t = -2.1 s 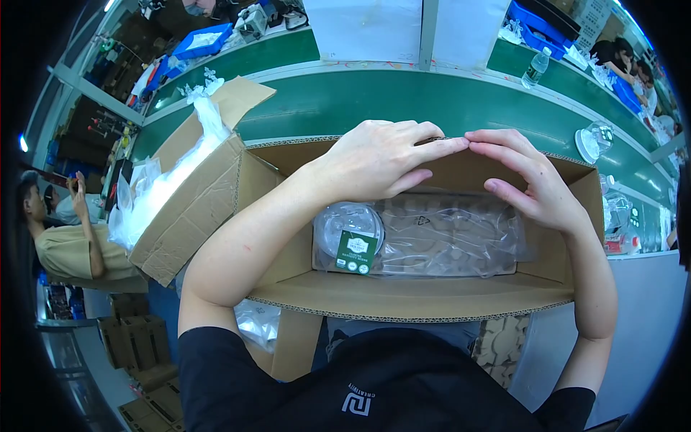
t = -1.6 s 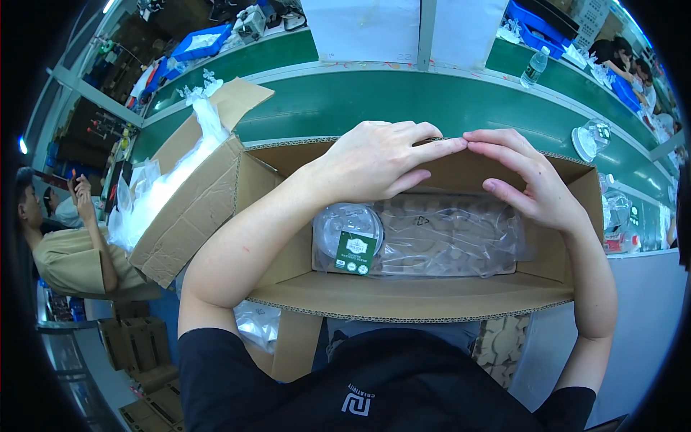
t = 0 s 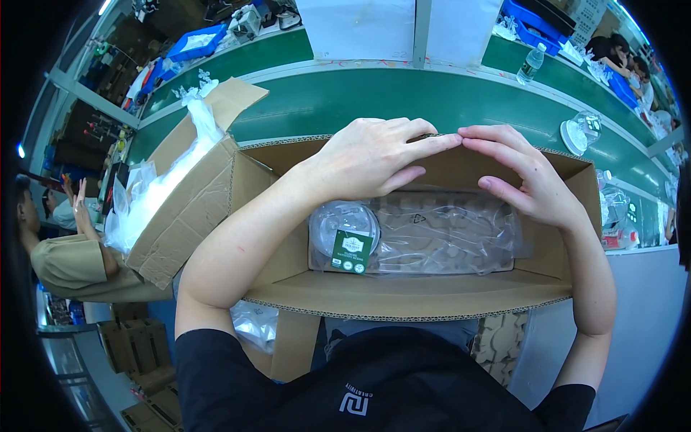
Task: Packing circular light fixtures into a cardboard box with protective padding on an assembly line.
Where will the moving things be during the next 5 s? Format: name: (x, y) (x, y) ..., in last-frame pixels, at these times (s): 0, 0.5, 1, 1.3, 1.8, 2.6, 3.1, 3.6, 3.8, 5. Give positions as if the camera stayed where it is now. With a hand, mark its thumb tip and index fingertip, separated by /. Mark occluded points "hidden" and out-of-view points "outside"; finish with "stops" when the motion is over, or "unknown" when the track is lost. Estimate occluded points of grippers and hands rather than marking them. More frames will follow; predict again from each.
left hand: (418, 169)/(458, 138) (418, 171)/(459, 140) (418, 171)/(458, 140) (415, 170)/(456, 140) (413, 171)/(452, 140) (413, 170)/(454, 138) (411, 172)/(452, 140) (413, 171)/(453, 139) (409, 171)/(449, 138) (404, 175)/(444, 138)

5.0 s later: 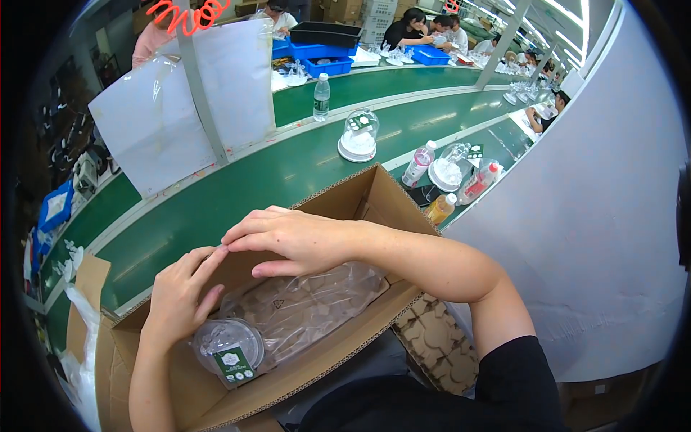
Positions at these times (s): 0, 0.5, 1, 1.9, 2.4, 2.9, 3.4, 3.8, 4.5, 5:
right hand: (259, 275)/(231, 251) (252, 277)/(228, 253) (256, 275)/(230, 252) (264, 271)/(233, 248) (269, 266)/(235, 243) (270, 266)/(234, 244) (269, 266)/(234, 242) (264, 269)/(236, 245) (268, 259)/(239, 231) (306, 121)/(312, 110)

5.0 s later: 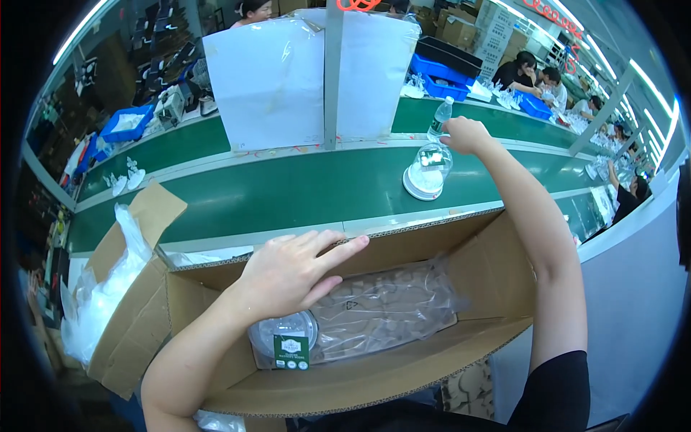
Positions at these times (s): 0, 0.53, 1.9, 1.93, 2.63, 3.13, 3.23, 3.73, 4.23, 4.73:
clear dome lamp with white base and green tag: (428, 172) (421, 174) (479, 82) (495, 82) (615, 182) (512, 289) (474, 317) (407, 282) (410, 302) (357, 340)
left hand: (336, 279)/(364, 239) (332, 286)/(366, 241) (333, 277)/(360, 233) (333, 276)/(360, 232) (333, 273)/(361, 233) (341, 257)/(360, 220) (336, 262)/(357, 210) (364, 361)/(360, 217) (353, 336)/(352, 215) (271, 238)/(323, 183)
right hand: (439, 142)/(445, 133) (433, 152)/(430, 137) (564, 34)/(539, 28) (581, 38)/(553, 30) (655, 148)/(629, 120) (648, 181)/(609, 160) (614, 215)/(569, 181) (482, 207)/(469, 199) (450, 247)/(448, 223) (382, 360)/(375, 324)

